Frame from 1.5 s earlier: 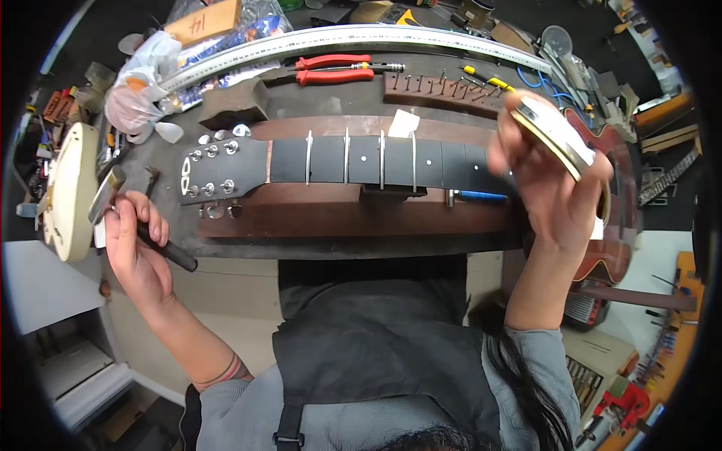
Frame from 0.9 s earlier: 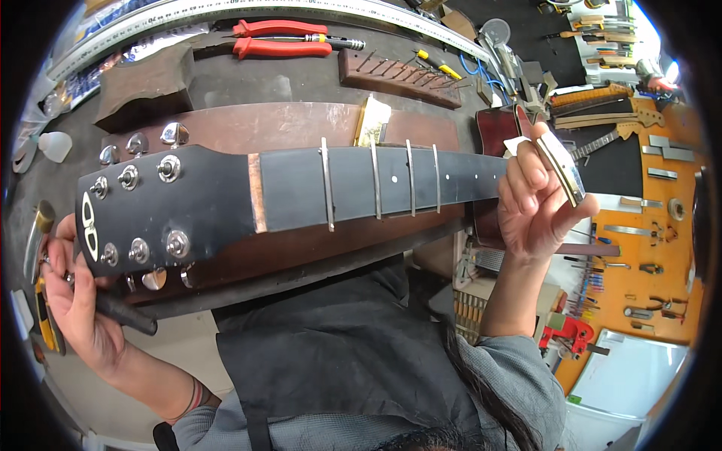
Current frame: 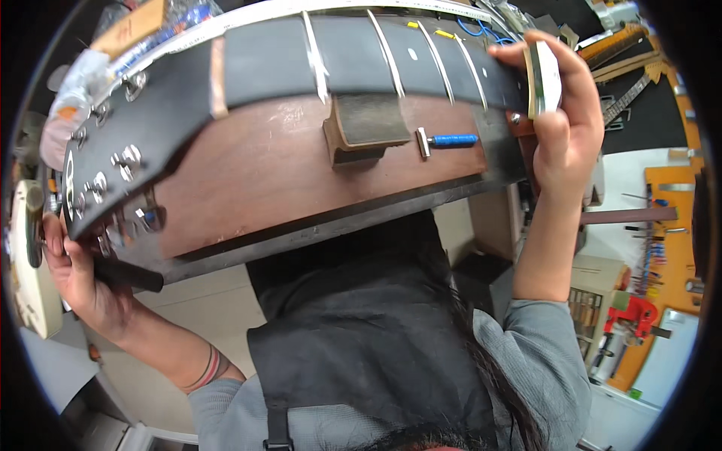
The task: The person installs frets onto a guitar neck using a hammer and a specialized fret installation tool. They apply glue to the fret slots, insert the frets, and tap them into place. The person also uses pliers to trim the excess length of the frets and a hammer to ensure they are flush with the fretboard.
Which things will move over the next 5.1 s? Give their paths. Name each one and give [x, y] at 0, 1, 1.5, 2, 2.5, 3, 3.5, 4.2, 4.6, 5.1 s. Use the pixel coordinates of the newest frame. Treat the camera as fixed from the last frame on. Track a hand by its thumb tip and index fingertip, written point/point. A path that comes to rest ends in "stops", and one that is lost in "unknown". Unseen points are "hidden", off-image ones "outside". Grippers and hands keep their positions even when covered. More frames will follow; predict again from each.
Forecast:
brass and steel fret hammer with black handle: [79, 262] hidden hidden [42, 319] [121, 274] [130, 255] [126, 259] [211, 132] [403, 76] [376, 93]
curved metal fret-setting caul: [543, 77] hidden hidden [609, 19] [480, 102] [411, 107] [407, 104] [401, 108] [385, 131] [382, 131]
red acoustic guitar with black fretboard: [468, 70] [635, 112] [627, 97] [569, 82] [421, 103] [387, 117] [403, 125] [508, 113] stops

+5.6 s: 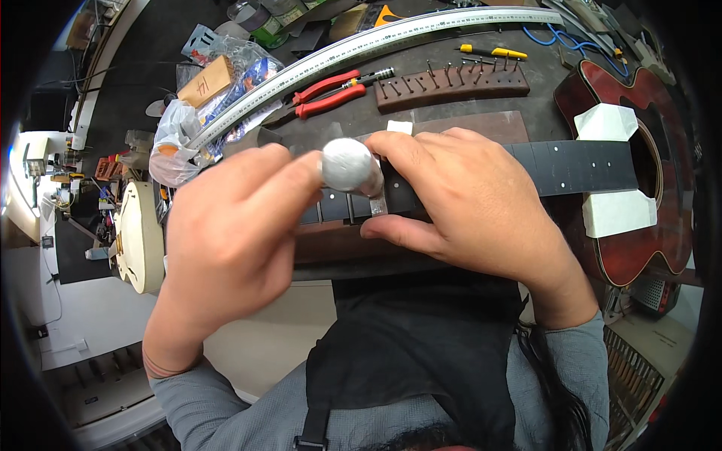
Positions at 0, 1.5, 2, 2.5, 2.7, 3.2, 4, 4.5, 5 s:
brass and steel fret hammer with black handle: [346, 167] [330, 162] [107, 238] [122, 204] [159, 256] [198, 275] [172, 228] [210, 211] [347, 210]
curved metal fret-setting caul: [378, 198] [371, 203] [367, 188] [384, 200] [429, 305] [410, 223] stops
blue-handled T-shaped fret punch: hidden hidden hidden hidden hidden hidden [478, 233] [398, 192] [386, 205]
left hand: [283, 207]/[317, 163] [286, 205]/[312, 173] [172, 278]/[156, 193] [125, 221]/[137, 195] [153, 242]/[163, 244] [184, 253]/[187, 260] [175, 235]/[149, 203] [217, 227]/[183, 173] [313, 204]/[362, 113]
right hand: [385, 227]/[383, 154] [382, 230]/[379, 153] [382, 230]/[382, 155] [376, 262]/[375, 152] [426, 346]/[419, 270] [423, 250]/[436, 210] [495, 236]/[487, 223] [426, 188]/[417, 172] [420, 198]/[403, 185]

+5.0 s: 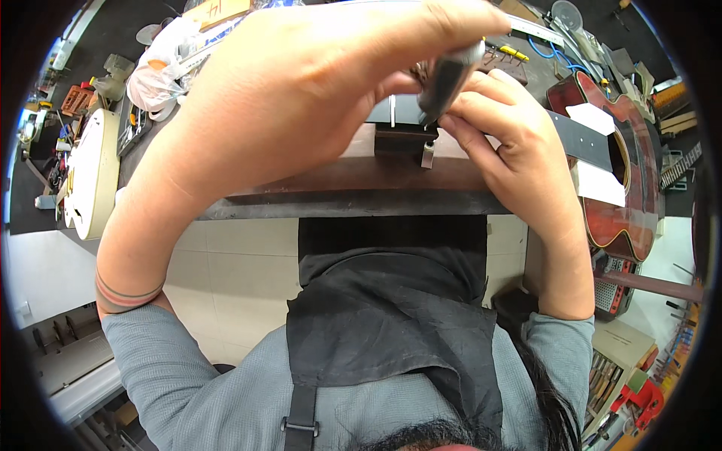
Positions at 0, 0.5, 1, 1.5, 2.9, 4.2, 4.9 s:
brass and steel fret hammer with black handle: [446, 79] [452, 86] [436, 22] [460, 56] [237, 24] [518, 1] [501, 8]
blue-handled T-shaped fret punch: [434, 115] [437, 118] [451, 104] [455, 128] hidden hidden hidden
left hand: [395, 77]/[504, 10] [390, 66]/[481, 1] [384, 42]/outside [398, 53]/[510, 1] [384, 79]/[507, 63] [445, 15]/outside [441, 15]/outside
right hand: [457, 122]/[445, 107] [451, 131]/[452, 120] [464, 118]/[470, 102] [454, 145]/[463, 109] [435, 141]/[453, 113] [458, 144]/[465, 99] [452, 142]/[457, 87]

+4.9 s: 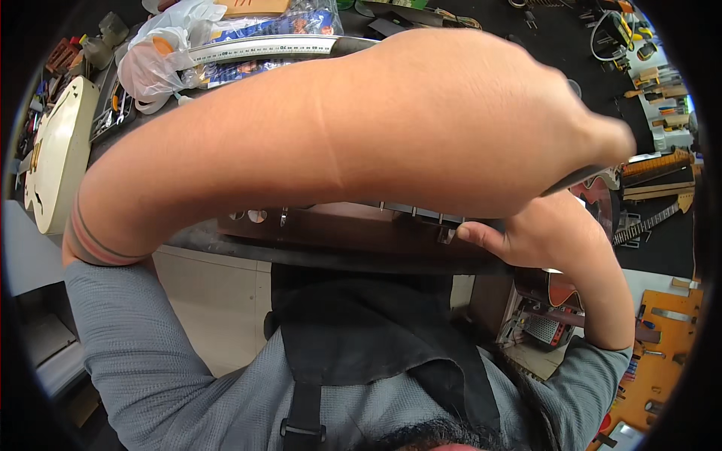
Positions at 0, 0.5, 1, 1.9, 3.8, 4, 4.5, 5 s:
brass and steel fret hammer with black handle: [573, 180] [347, 56] [238, 111] [146, 190] hidden hidden hidden hidden
red acoustic guitar with black fretboard: [598, 209] [598, 209] [598, 209] [474, 220] [464, 214] [455, 216] [439, 225] [434, 233]
blue-handled T-shaped fret punch: hidden hidden [504, 175] [493, 225] [479, 188] [488, 186] stops
left hand: [530, 163]/[577, 157] [494, 159]/[538, 154] [313, 12]/outside [154, 189]/[182, 173] [173, 197]/[170, 157] [186, 185]/[179, 163] [175, 188]/[168, 171] [169, 181]/[155, 154]
right hand: [473, 233]/[484, 181] [470, 232]/[480, 174] [485, 243]/[513, 176] [474, 248]/[483, 236] [472, 209]/[474, 183] [465, 206]/[467, 184] [456, 195]/[462, 180] [455, 203]/[463, 192]

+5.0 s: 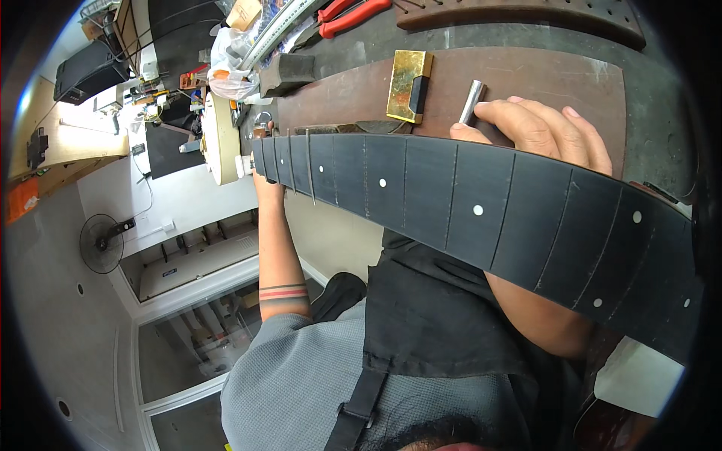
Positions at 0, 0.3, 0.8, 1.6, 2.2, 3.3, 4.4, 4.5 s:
brass and steel fret hammer with black handle: hidden hidden [287, 153] [259, 176] stops
red acoustic guitar with black fretboard: [429, 192] [427, 192] [358, 175] stops
blue-handled T-shaped fret punch: [473, 106] [463, 103] [373, 120] stops
small white glue bottle: [263, 98] [263, 98] [263, 98] [208, 128] [285, 186] [306, 187] stops
left hand: [279, 142]/[269, 126] [281, 144]/[277, 137] [257, 135]/[248, 130] [211, 129]/[207, 119] [286, 209]/[254, 176] [316, 197]/[265, 173] [307, 209]/[271, 176] [308, 210]/[271, 177]
right hand: [482, 141]/[481, 119] [471, 150]/[472, 130] [506, 180]/[493, 115] [531, 177]/[520, 115] [544, 215]/[551, 176] [556, 233]/[556, 186] stops

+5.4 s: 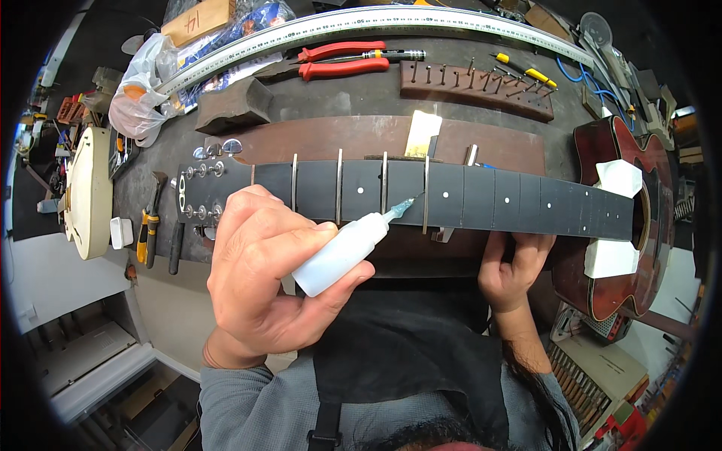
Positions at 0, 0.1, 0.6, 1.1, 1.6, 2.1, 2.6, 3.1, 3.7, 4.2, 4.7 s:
small white glue bottle: [342, 254] [341, 256] [342, 266] [342, 275] [342, 279] [333, 266] [346, 228] [345, 229] [343, 260] [341, 280] [343, 275]
left hand: [375, 274]/[330, 231] [375, 276]/[330, 234] [374, 286]/[330, 246] [372, 290]/[330, 254] [371, 296]/[331, 260] [367, 283]/[319, 245] [370, 241]/[336, 211] [368, 244]/[334, 213] [373, 273]/[334, 239] [369, 292]/[333, 258] [381, 291]/[332, 248]

